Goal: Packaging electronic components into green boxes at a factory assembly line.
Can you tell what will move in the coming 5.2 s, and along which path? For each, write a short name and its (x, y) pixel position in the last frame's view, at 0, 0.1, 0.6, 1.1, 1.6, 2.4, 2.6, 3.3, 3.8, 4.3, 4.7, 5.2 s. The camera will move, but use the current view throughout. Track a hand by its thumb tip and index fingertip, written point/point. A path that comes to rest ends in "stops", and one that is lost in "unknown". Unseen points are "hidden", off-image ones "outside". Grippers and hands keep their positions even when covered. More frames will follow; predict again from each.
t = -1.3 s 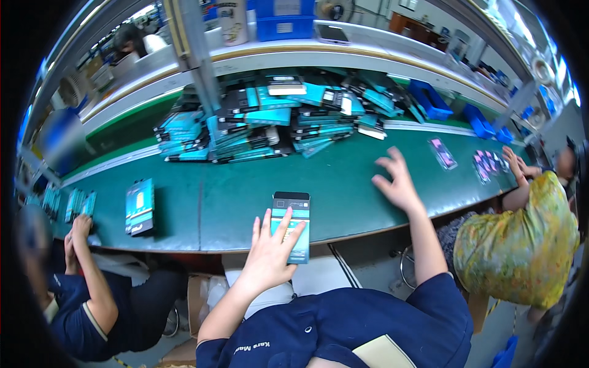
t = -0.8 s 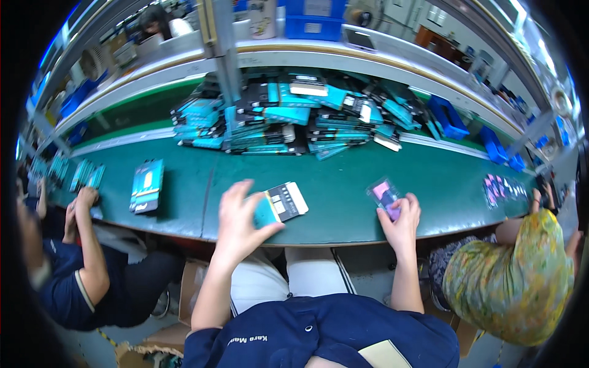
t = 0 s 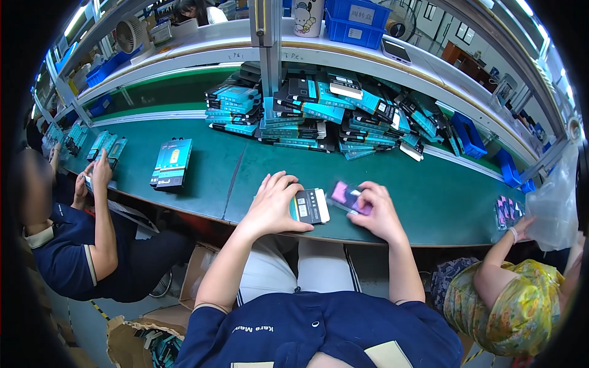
teal and black packaging box: (302, 207) (302, 207) (315, 204) (305, 194) (305, 205) (167, 149) (162, 166) (165, 149) (166, 151) (166, 152) (176, 145) (170, 147)
left hand: (307, 228)/(299, 190) (308, 229)/(299, 192) (327, 226)/(317, 181) (317, 201)/(292, 185) (298, 191)/(286, 186) (172, 154)/(161, 145) (181, 155)/(164, 148) (182, 164)/(157, 136) (185, 146)/(162, 136) (184, 143)/(163, 136) (184, 143)/(165, 138) (146, 116)/(147, 129)
right hand: (355, 217)/(366, 209) (353, 218)/(362, 207) (344, 219)/(338, 196) (322, 197)/(310, 176) (315, 194)/(318, 187) (252, 221)/(249, 212) (219, 221)/(217, 209) (214, 221)/(208, 208) (213, 222)/(208, 210) (213, 222)/(208, 211) (221, 225)/(213, 216) (217, 228)/(204, 218)

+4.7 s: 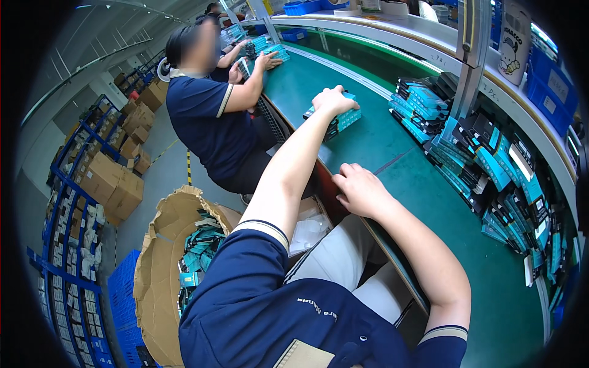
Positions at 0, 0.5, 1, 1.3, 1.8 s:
left hand: (348, 107)/(331, 93) (320, 64)/(317, 76) (325, 73)/(324, 89) (313, 50)/(312, 68) (368, 52)/(361, 68)

